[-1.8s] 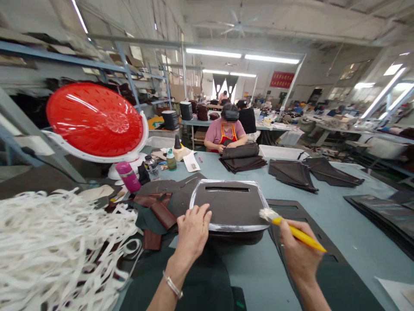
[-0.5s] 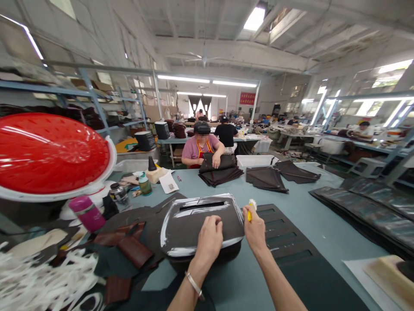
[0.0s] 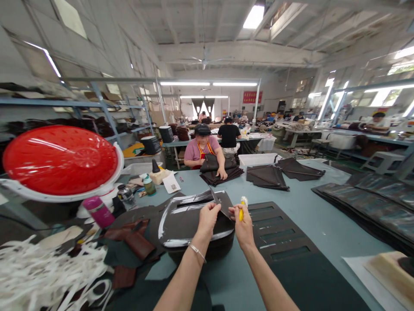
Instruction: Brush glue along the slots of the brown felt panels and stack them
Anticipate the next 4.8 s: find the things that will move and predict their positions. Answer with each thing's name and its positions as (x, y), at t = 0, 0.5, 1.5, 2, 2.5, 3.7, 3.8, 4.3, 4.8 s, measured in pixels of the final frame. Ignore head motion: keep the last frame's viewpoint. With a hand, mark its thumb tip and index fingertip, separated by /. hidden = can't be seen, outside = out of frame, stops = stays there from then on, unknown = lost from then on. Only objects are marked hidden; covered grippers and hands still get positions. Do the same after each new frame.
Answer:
yellow-handled glue brush: (242, 210) (280, 225) (377, 285) (374, 287) (372, 285) (370, 283) (370, 281) (362, 287) outside
brown slotted felt panel: (194, 221) (264, 237) (335, 297) (332, 298) (330, 297) (334, 297) (334, 296) (334, 284) (334, 284)
left hand: (223, 203)/(222, 208) (262, 227)/(254, 214) (299, 296)/(292, 309) (290, 299)/(289, 308) (288, 301)/(284, 301) (289, 301)/(286, 302) (289, 300)/(287, 300) outside outside
right hand: (236, 208)/(234, 209) (275, 220)/(271, 220) (365, 287)/(362, 287) (362, 288)/(361, 288) (359, 288)/(361, 288) (360, 289)/(358, 284) (362, 290)/(357, 283) (348, 295)/(349, 293) outside

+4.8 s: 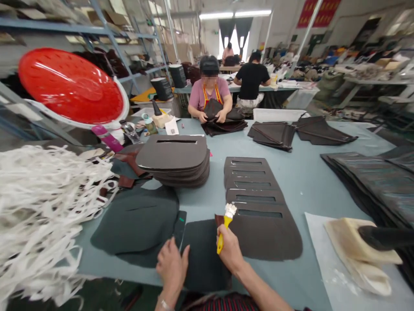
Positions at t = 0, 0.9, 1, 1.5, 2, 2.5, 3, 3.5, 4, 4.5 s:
yellow-handled glue brush: (225, 227) (277, 237) (297, 240) (307, 240) (240, 171) (129, 136) (197, 128) (188, 154) (160, 166) (144, 136)
dark green fabric piece: (202, 255) (244, 255) (259, 254) (269, 251) hidden hidden hidden (228, 207) stops
left hand: (188, 247)/(178, 241) (204, 245)/(198, 246) (220, 245)/(212, 239) (234, 244)/(236, 239) (170, 180)/(169, 173) (155, 163)/(155, 157) (155, 162)/(155, 155) (151, 160)/(154, 156) (132, 148)/(140, 150) (144, 156)/(144, 149)
right hand: (221, 241)/(217, 237) (274, 248)/(268, 244) (290, 250)/(284, 244) (306, 252)/(297, 242) (224, 167)/(229, 161) (128, 133)/(129, 136) (192, 124)/(196, 130) (186, 148)/(188, 156) (157, 164)/(158, 165) (145, 134)/(148, 136)

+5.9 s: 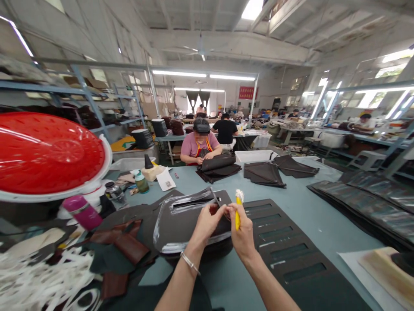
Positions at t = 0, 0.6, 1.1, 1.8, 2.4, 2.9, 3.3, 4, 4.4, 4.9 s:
yellow-handled glue brush: (238, 210) (331, 273) outside outside outside outside outside outside outside outside
brown slotted felt panel: (190, 222) (315, 273) outside outside outside outside outside outside outside outside
left hand: (224, 207)/(221, 208) (304, 267)/(295, 253) outside outside outside outside outside outside outside outside

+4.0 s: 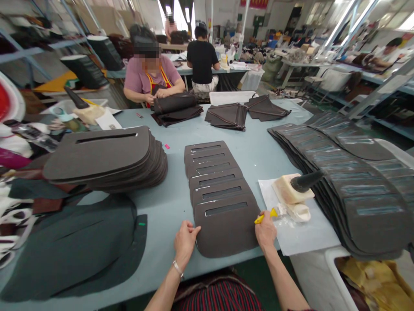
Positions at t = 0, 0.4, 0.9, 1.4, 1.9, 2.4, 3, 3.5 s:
yellow-handled glue brush: (269, 215) (269, 214) (269, 215) (263, 221) (183, 231) (193, 233) (269, 235) (270, 237)
brown slotted felt panel: (227, 225) (230, 224) (228, 224) (226, 205) stops
dark green fabric piece: (74, 246) (74, 246) (74, 246) (69, 251) (144, 250) (161, 248) (231, 249) (231, 247)
left hand: (198, 227)/(193, 228) (199, 227)/(193, 227) (195, 226)/(191, 228) (111, 246)/(101, 240) (152, 258)/(155, 251) (130, 260)/(129, 258) (205, 263)/(198, 235) (204, 258)/(205, 240)
right hand: (262, 217)/(262, 215) (261, 216)/(262, 214) (263, 221)/(263, 213) (253, 223)/(255, 219) (173, 244)/(177, 238) (193, 251)/(185, 241) (268, 250)/(261, 234) (268, 244)/(262, 233)

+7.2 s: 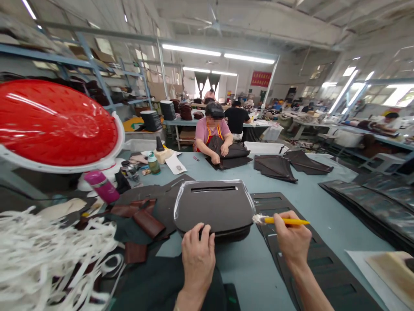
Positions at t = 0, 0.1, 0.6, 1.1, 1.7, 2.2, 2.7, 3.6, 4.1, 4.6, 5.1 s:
yellow-handled glue brush: (281, 221) (265, 226) (280, 234) (234, 193) (242, 185) (271, 198) (276, 212) outside outside outside outside
brown slotted felt panel: (214, 206) (214, 206) (214, 206) (214, 206) (214, 206) (213, 193) (236, 203) outside outside outside outside
left hand: (211, 233)/(210, 226) (202, 226)/(204, 220) (188, 211)/(191, 207) (194, 215)/(194, 208) (196, 214)/(195, 209) (251, 198)/(245, 198) unknown
right hand: (275, 213)/(276, 222) (256, 221)/(256, 227) (268, 225)/(268, 228) (231, 190)/(230, 191) (241, 182)/(240, 184) (264, 197)/(257, 198) (269, 209)/(266, 211) outside outside outside outside

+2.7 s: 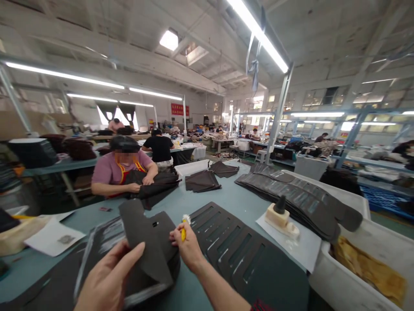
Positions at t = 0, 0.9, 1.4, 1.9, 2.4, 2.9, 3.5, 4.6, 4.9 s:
yellow-handled glue brush: (184, 229) (289, 259) (298, 254) (295, 252) (295, 251) (295, 252) (296, 251) (293, 250) (292, 249)
brown slotted felt panel: (148, 244) (260, 298) (287, 294) (286, 291) (287, 296) (286, 299) (287, 293) stops
right hand: (176, 230)/(177, 233) (281, 267)/(283, 263) (293, 259)/(294, 259) (292, 258)/(292, 257) stops

